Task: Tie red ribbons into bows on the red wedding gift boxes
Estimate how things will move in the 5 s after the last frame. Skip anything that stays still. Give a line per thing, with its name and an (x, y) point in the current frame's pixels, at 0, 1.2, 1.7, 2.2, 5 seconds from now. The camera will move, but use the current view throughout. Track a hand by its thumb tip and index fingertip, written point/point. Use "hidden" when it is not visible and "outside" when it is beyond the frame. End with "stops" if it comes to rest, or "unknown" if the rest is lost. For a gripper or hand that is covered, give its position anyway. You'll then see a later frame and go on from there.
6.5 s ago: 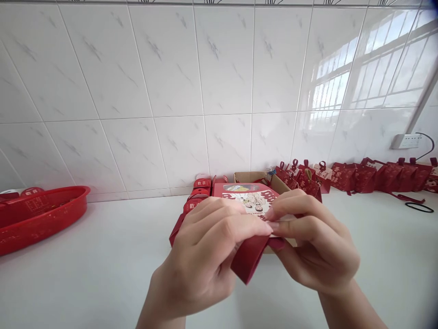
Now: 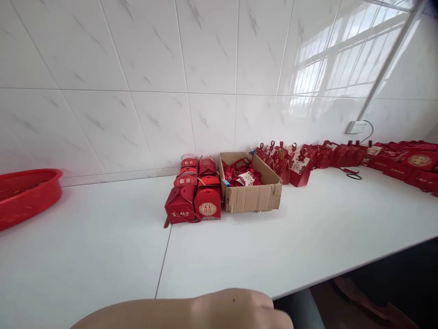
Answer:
green thermos bottle: hidden hidden outside outside (323, 318)
steel and green thermos lid: hidden hidden (255, 311) (253, 318) (205, 226)

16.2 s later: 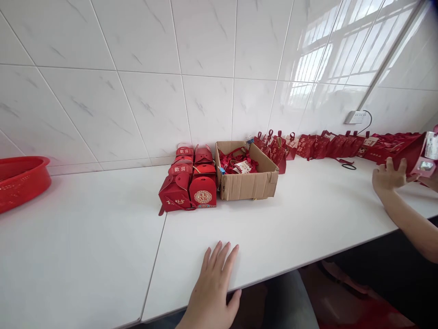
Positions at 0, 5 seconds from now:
left hand: (228, 284)/(239, 247) (210, 190)/(204, 182)
right hand: (397, 152)/(384, 145) (286, 138)/(280, 144)

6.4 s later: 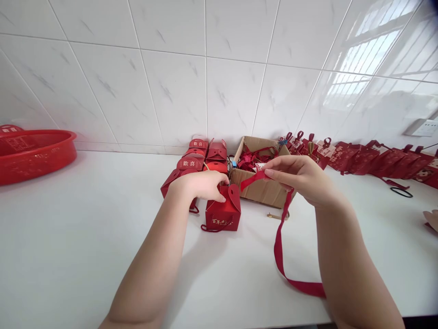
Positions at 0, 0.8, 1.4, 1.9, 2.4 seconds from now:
right hand: (265, 172)/(263, 173) (266, 177)/(263, 180) (267, 185)/(268, 188) (268, 185)/(268, 189) (270, 189)/(271, 193)

